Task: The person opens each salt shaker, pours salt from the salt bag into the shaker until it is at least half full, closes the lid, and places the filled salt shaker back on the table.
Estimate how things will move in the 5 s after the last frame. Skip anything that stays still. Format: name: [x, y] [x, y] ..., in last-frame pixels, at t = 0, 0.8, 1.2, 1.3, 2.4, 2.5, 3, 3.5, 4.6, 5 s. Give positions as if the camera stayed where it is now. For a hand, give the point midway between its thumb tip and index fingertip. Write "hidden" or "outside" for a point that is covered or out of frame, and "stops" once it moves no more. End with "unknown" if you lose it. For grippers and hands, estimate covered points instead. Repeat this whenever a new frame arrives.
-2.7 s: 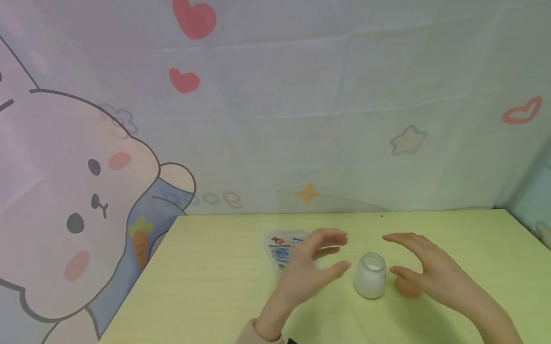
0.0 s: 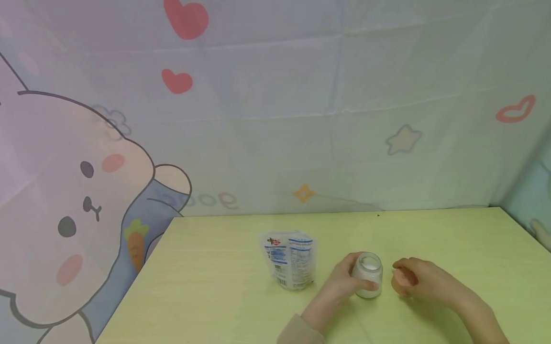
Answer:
pink salt shaker lid: [403, 281] [403, 278] [407, 267] [407, 263] [383, 252] [381, 252] [372, 256] stops
right hand: [387, 273] [387, 267] [387, 257] [387, 254] [370, 245] [368, 245] [360, 248] stops

